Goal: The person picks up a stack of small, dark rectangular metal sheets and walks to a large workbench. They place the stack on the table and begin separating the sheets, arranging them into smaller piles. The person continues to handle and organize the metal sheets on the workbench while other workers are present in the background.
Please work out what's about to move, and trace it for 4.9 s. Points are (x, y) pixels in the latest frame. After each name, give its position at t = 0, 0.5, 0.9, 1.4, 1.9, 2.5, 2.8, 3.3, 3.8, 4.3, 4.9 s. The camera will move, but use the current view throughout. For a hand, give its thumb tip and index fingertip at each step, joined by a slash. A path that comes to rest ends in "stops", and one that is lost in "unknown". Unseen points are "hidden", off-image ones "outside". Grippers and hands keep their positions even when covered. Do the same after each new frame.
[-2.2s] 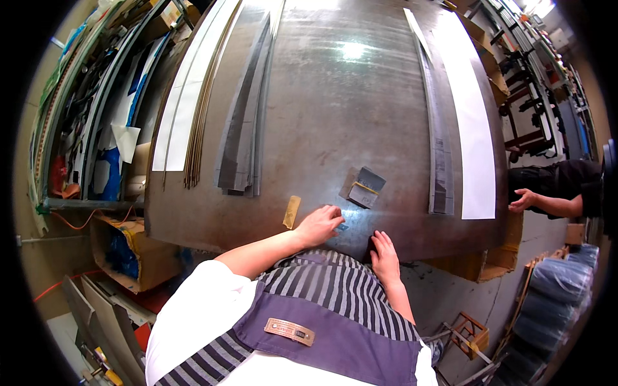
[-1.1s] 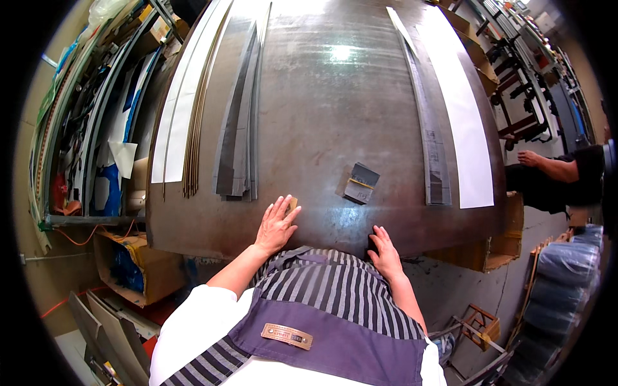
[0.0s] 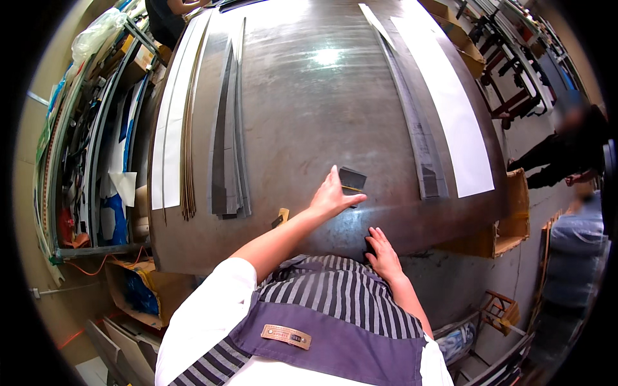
stack of dark rectangular sheets: (352, 182) (348, 204) (332, 218) (338, 216) (340, 215) (331, 217) (342, 216) (340, 216) (339, 216) (340, 197) (329, 123)
thin bunch of dark sheets: hidden hidden hidden hidden hidden hidden hidden (354, 212) (386, 219) (383, 223) (380, 220)
left hand: (361, 197)/(335, 168) (339, 221)/(342, 186) (329, 238)/(325, 196) (342, 227)/(339, 202) (341, 232)/(341, 196) (325, 239)/(322, 203) (344, 233)/(337, 196) (345, 228)/(340, 203) (344, 231)/(338, 201) (344, 210)/(339, 177) (340, 145)/(324, 117)
right hand: (368, 256)/(368, 239) (366, 256)/(366, 240) (350, 231)/(356, 215) (343, 221)/(340, 212) (348, 219)/(346, 211) (350, 218)/(349, 209) (350, 218)/(350, 210) (363, 215)/(366, 211) (401, 222)/(406, 212) (388, 229)/(399, 218) (385, 224)/(395, 219)

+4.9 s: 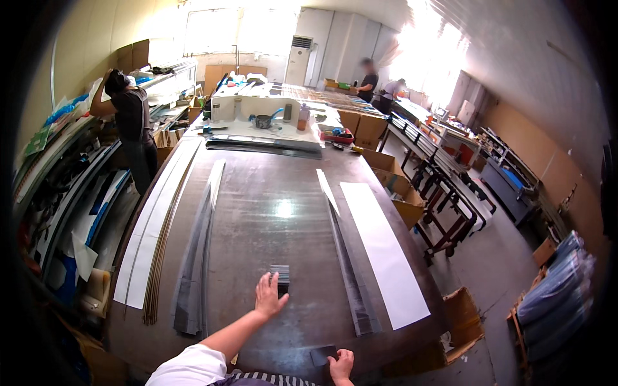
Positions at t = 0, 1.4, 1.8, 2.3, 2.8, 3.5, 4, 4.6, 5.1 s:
thin bunch of dark sheets: (323, 355) (342, 362) (332, 365) (316, 368) (292, 347) (306, 347) (310, 348) (330, 355) (309, 360)
dark square sheet: hidden hidden hidden (309, 369) (273, 335) stops
left hand: (288, 296)/(276, 273) (313, 370)/(313, 365) (318, 362)/(314, 367) (306, 361)/(310, 356) (260, 334)/(256, 319) (295, 367)/(297, 353) (317, 366)/(315, 367) (318, 357)/(316, 352) (308, 360)/(308, 364)
right hand: (328, 358)/(337, 354) (346, 353)/(353, 352) (317, 354)/(303, 361) (313, 354)/(302, 361) (300, 352)/(308, 340) (312, 349)/(316, 340) (323, 346)/(330, 346) (331, 342)/(334, 343) (310, 348)/(297, 363)

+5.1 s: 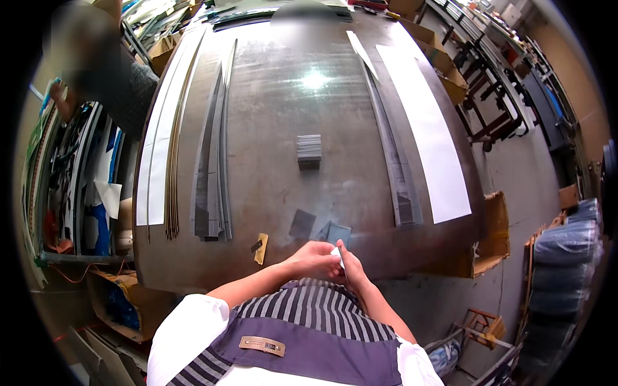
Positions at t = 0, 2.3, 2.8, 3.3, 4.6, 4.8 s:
thin bunch of dark sheets: (340, 257) (332, 239) (333, 239) (334, 241) (336, 258) (336, 259)
square sheet with pale face: (336, 256) (310, 209) stops
right hand: (342, 241)/(327, 259) (339, 245)/(345, 228) (338, 245)/(344, 227) (342, 246)/(348, 230) (342, 249)/(334, 255) (342, 249)/(328, 260)

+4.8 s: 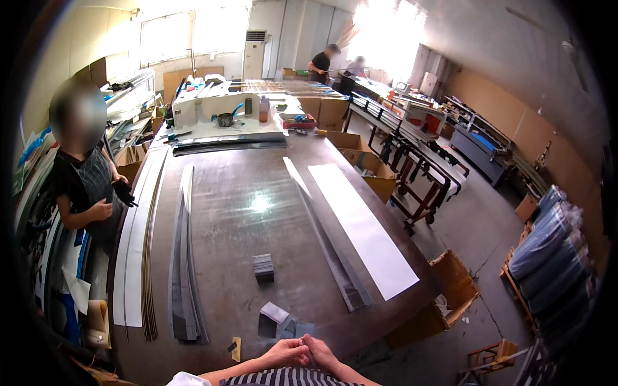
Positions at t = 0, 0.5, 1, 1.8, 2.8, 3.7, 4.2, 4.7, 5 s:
thin bunch of dark sheets: (304, 344) (310, 341) (306, 337) (302, 332) (306, 336) (303, 334) (305, 333) (309, 344) (335, 345)
left hand: (305, 347)/(309, 349) (289, 333)/(290, 329) (302, 339)/(303, 343) (269, 328)/(264, 317) (282, 353)/(277, 348) (279, 336)/(276, 316) (291, 352)/(292, 341) (305, 348)/(301, 358) (310, 361)/(309, 356)
right hand: (307, 335)/(298, 347) (309, 335)/(312, 334) (304, 330)/(298, 338) (299, 332)/(305, 321) (309, 334)/(313, 322) (307, 336)/(312, 323) (308, 333)/(316, 324) (305, 334)/(309, 334) (337, 333)/(339, 334)

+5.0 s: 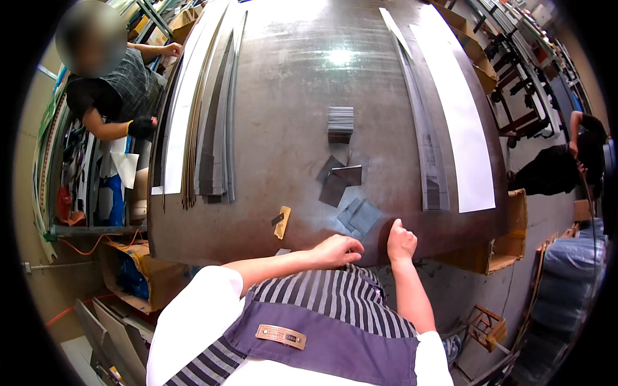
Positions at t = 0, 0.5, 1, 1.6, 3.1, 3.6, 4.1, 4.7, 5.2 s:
thin bunch of dark sheets: (389, 241) (368, 250) (368, 249) (360, 241) (364, 238) (372, 238) (365, 247) (362, 216) (358, 226)
left hand: (359, 256)/(360, 248) (365, 236)/(364, 239) (363, 237)/(361, 242) (361, 238)/(357, 241) (348, 222)/(352, 212) (352, 226)/(351, 218) (358, 238)/(358, 231) (332, 228)/(341, 222) (334, 243)/(341, 232)
right hand: (397, 229)/(399, 229) (372, 226)/(356, 243) (373, 226)/(353, 242) (370, 221)/(370, 221) (373, 225)/(361, 229) (377, 223)/(374, 227) (370, 226)/(349, 233) (368, 220)/(377, 204) (365, 228)/(370, 219)

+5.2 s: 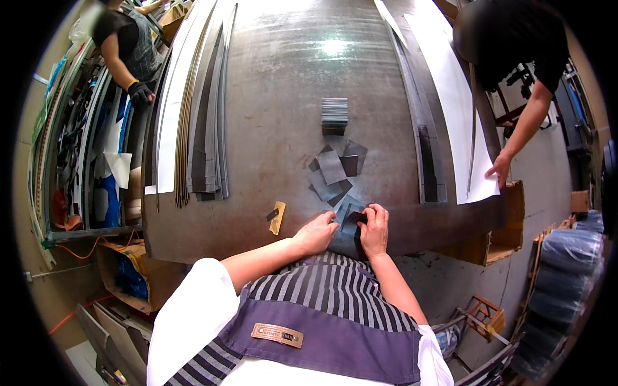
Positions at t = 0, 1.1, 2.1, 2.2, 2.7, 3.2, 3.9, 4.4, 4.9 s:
thin bunch of dark sheets: (354, 219) (357, 233) (364, 234) (361, 241) (359, 238) (351, 215) (352, 219) (354, 223) (358, 246)
left hand: (331, 237)/(338, 225) (350, 237)/(340, 239) (361, 232)/(362, 228) (363, 229)/(362, 230) (352, 228)/(351, 223) (315, 187)/(315, 164) (336, 240)/(345, 229) (335, 238)/(339, 222) (353, 248)/(342, 254)
right hand: (361, 222)/(367, 212) (359, 229)/(363, 226) (371, 215)/(364, 219) (366, 216)/(353, 226) (367, 218)/(351, 224) (355, 218)/(363, 202) (359, 221)/(364, 208) (365, 218)/(369, 216) (352, 233)/(359, 233)

